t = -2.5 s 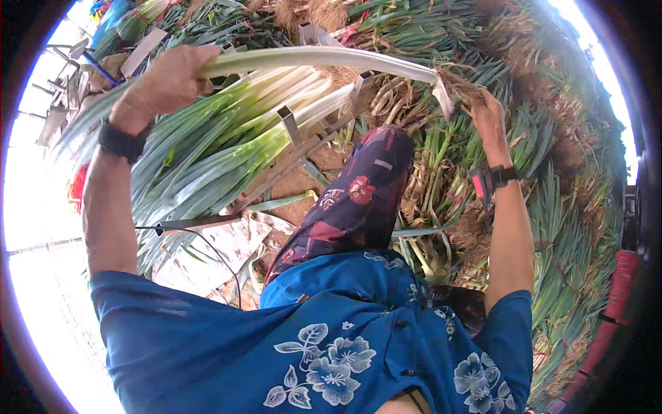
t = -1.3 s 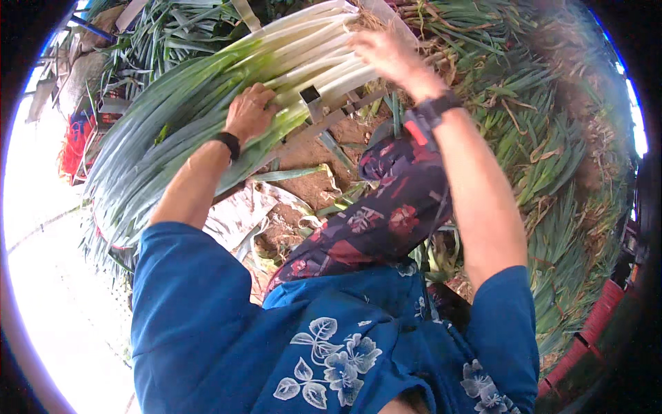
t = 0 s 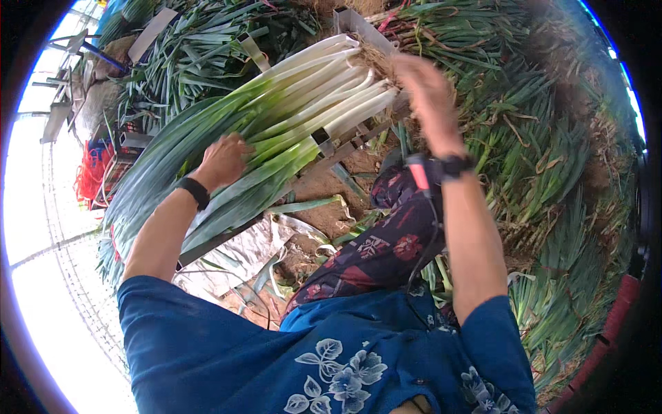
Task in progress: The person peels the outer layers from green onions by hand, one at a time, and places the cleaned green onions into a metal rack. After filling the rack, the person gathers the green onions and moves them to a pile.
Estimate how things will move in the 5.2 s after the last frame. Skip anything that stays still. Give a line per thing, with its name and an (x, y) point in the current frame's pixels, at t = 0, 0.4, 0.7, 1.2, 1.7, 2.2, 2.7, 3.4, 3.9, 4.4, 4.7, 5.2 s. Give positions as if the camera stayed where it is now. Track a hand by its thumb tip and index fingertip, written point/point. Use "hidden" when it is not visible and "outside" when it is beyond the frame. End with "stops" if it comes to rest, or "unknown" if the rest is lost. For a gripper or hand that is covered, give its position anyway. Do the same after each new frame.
thin peeled green onion: hidden (243, 91) (256, 30) (526, 272) outside outside hidden hidden hidden hidden hidden hidden
green onion with roots: hidden hidden hidden hidden hidden hidden hidden (517, 208) (530, 198) (549, 197) (542, 211) (526, 190)
left hand: (241, 162)/(250, 147) (229, 110)/(229, 92) (200, 78)/(198, 59) (524, 204)/(539, 188) (536, 385)/(551, 376) (425, 326)/(441, 315) (346, 281)/(354, 272) (502, 227)/(513, 218) (503, 205)/(502, 200) (527, 174)/(523, 181) (551, 187)/(548, 190) (500, 182)/(514, 180)
right hand: (402, 69)/(394, 62) (508, 214)/(502, 204) (510, 249)/(509, 235) (500, 324)/(513, 318) outside outside (529, 252)/(525, 251) (509, 230)/(513, 228) (514, 234)/(507, 223) (493, 260)/(487, 264) (485, 278)/(477, 271) (519, 232)/(518, 220)

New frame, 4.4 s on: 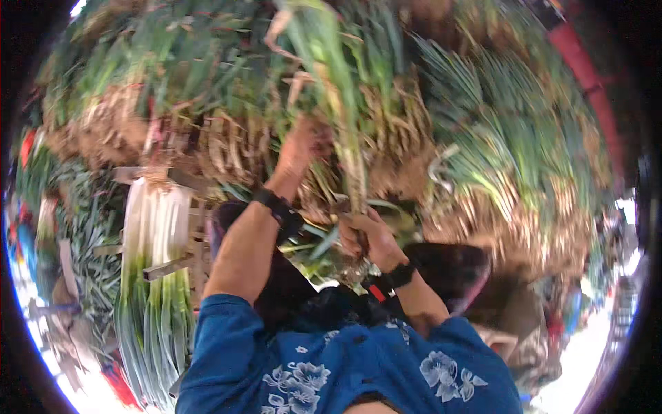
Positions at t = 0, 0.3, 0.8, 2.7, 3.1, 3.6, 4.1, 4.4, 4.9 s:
green onion with roots: (341, 109) (341, 131) (330, 127) (238, 141) (289, 139) (323, 120) (362, 95) (304, 120) (331, 138)
left hand: (306, 121)/(322, 124) (318, 107)/(331, 107) (313, 146)/(321, 129) (216, 126)/(222, 118) (277, 136)/(281, 121) (315, 125)/(314, 115) (330, 216)/(330, 209) (306, 111)/(302, 88) (304, 162)/(307, 156)
right hand: (348, 217)/(349, 225) (365, 234)/(352, 236) (349, 168)/(349, 156) (504, 229)/(494, 223) (339, 243)/(338, 233) (365, 238)/(358, 228) (370, 225)/(362, 234) (360, 238)/(355, 236) (372, 237)/(366, 249)

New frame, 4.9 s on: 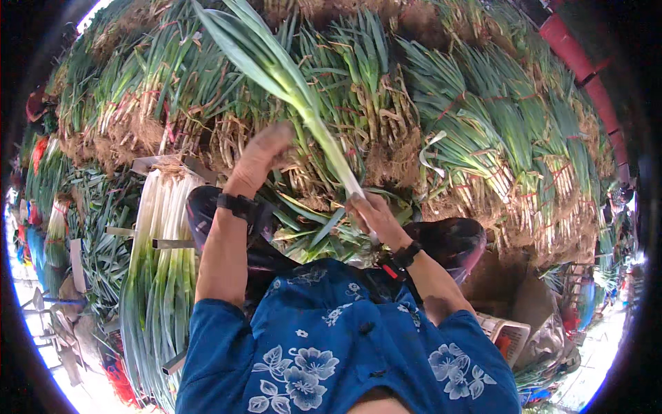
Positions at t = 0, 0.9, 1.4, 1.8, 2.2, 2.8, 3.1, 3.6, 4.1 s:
green onion with roots: (308, 114) (303, 131) (302, 134) (261, 135) (254, 124) (296, 141) (295, 151) (304, 159) (268, 135)
left hand: (285, 132)/(290, 131) (300, 111)/(299, 109) (293, 111)/(297, 104) (239, 107)/(256, 109) (231, 107)/(245, 100) (292, 124)/(297, 117) (295, 137)/(299, 129) (306, 149)/(311, 143) (247, 101)/(257, 105)
right hand: (353, 198)/(351, 213) (319, 144)/(315, 140) (323, 143)/(317, 139) (358, 148)/(347, 145) (378, 192)/(378, 187) (311, 185)/(317, 167) (307, 194)/(311, 183) (322, 206)/(322, 194) (385, 157)/(377, 156)

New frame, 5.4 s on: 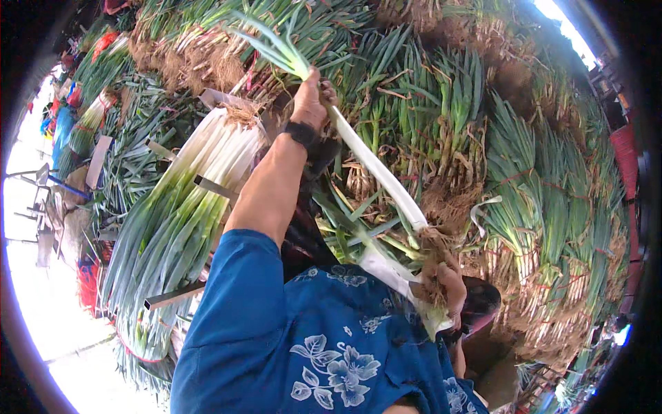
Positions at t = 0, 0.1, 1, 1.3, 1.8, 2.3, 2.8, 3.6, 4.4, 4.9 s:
green onion with roots: (331, 109) (334, 110) (474, 179) (542, 379) outside hidden hidden hidden hidden hidden
green onion with roots: hidden hidden hidden hidden hidden (463, 159) (451, 139) (453, 140) (454, 180) (462, 188)
left hand: (317, 67)/(322, 80) (316, 66)/(322, 79) (469, 176)/(472, 165) (443, 219)/(451, 204) (383, 185)/(388, 183) (364, 240)/(370, 235) (389, 158)/(390, 158) (396, 144)/(394, 150) (425, 171)/(430, 171) (356, 157)/(359, 147)
right hand: (441, 266)/(427, 243) (447, 285)/(439, 265) (459, 252)/(471, 238) (486, 407)/(492, 410) outside (508, 249)/(507, 246) (434, 181)/(438, 179) (414, 201)/(411, 197) (426, 251)/(423, 251) (429, 240)/(427, 240)

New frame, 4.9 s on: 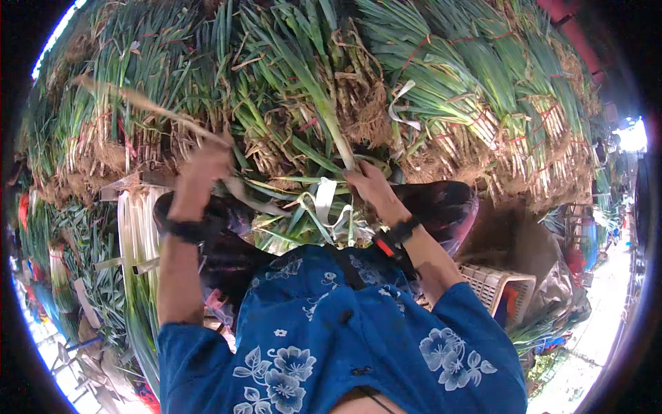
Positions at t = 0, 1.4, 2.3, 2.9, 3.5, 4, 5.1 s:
green onion with roots: (326, 109) (226, 114) (193, 104) (190, 82) (199, 122) (171, 116) (153, 144)
left hand: (218, 160)/(217, 148) (231, 109)/(229, 92) (183, 95)/(198, 85) (197, 81)/(200, 70) (270, 119)/(284, 122) (142, 89)/(171, 74) (110, 135)/(124, 133)
right hand: (344, 176)/(346, 175) (281, 116)/(272, 115) (277, 186)/(274, 176) (310, 134)/(310, 136) (290, 194)/(283, 199) (264, 175)/(268, 181) (433, 131)/(423, 125)

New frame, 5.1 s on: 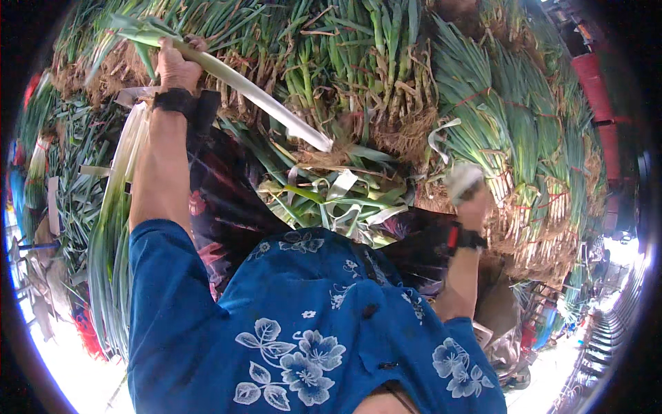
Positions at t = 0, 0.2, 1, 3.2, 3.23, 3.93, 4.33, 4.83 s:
green onion with roots: (207, 62) (233, 52) (238, 57) hidden hidden hidden hidden hidden
green onion with roots: hidden hidden hidden (411, 68) (416, 69) (406, 62) (406, 102) (381, 82)
left hand: (169, 31)/(184, 36) (203, 18)/(219, 23) (209, 32)/(236, 28) (325, 105)/(328, 101) (328, 107)/(331, 103) (329, 113)/(331, 108) (374, 99)/(377, 101) (373, 76)/(376, 62)
right hand: (470, 173)/(464, 164) (380, 128)/(371, 114) (371, 131)/(370, 118) (392, 113)/(394, 115) (392, 113)/(395, 115) (395, 104)/(397, 99) (385, 166)/(374, 168) (375, 169)/(365, 169)

